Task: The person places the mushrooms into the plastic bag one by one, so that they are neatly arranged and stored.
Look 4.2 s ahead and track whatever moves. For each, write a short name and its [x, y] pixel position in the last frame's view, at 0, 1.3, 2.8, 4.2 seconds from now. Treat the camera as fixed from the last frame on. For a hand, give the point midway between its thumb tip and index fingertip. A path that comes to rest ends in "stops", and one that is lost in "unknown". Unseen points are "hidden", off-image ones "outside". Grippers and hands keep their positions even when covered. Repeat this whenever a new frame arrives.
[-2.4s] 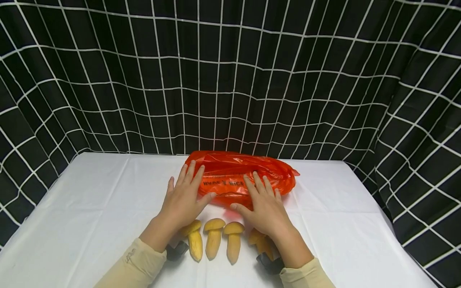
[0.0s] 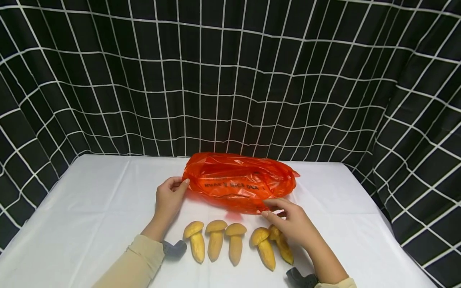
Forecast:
yellow mushroom: [282, 242] [281, 243] [281, 236] [279, 222]
right hand: [269, 202] [277, 224] [278, 217] [282, 203]

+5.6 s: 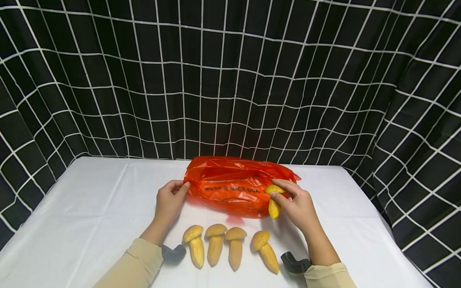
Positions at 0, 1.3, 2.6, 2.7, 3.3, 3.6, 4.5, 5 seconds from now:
yellow mushroom: [274, 199] [271, 180] [268, 192] [268, 192] [268, 194] [268, 195] stops
right hand: [278, 183] [276, 169] [272, 181] [273, 181] [275, 183] stops

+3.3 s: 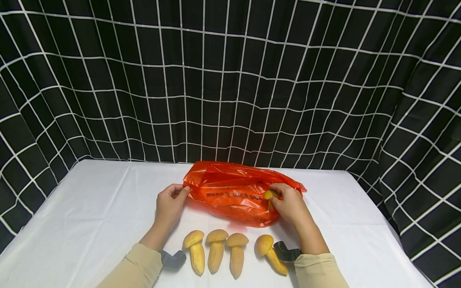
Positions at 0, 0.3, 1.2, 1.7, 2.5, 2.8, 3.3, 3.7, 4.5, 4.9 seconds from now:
right hand: [278, 187] [277, 188] [277, 191] [279, 191] [278, 192] [277, 192] [277, 191] [278, 190] [266, 202] [255, 215]

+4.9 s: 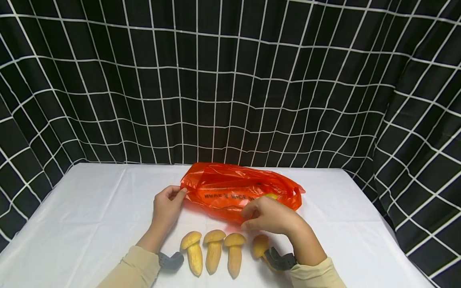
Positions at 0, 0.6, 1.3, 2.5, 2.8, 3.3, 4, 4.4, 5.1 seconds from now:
tan-yellow mushroom: [235, 254] [235, 254] [234, 254] [233, 254] [233, 254] [234, 254] [237, 250] [236, 245] [240, 223]
right hand: [252, 214] [245, 230] [241, 233] [241, 232] [242, 232] [242, 233] [244, 229] [241, 226] [245, 203]

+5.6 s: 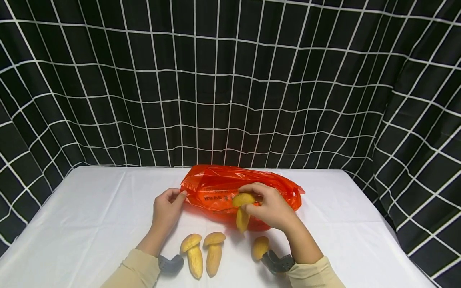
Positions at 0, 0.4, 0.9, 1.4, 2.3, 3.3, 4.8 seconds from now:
tan-yellow mushroom: [243, 210] [244, 206] [245, 201] [250, 194] [257, 191] [257, 194] [256, 200]
right hand: [251, 194] [253, 190] [255, 186] [261, 180] [266, 178] [267, 181] [263, 187]

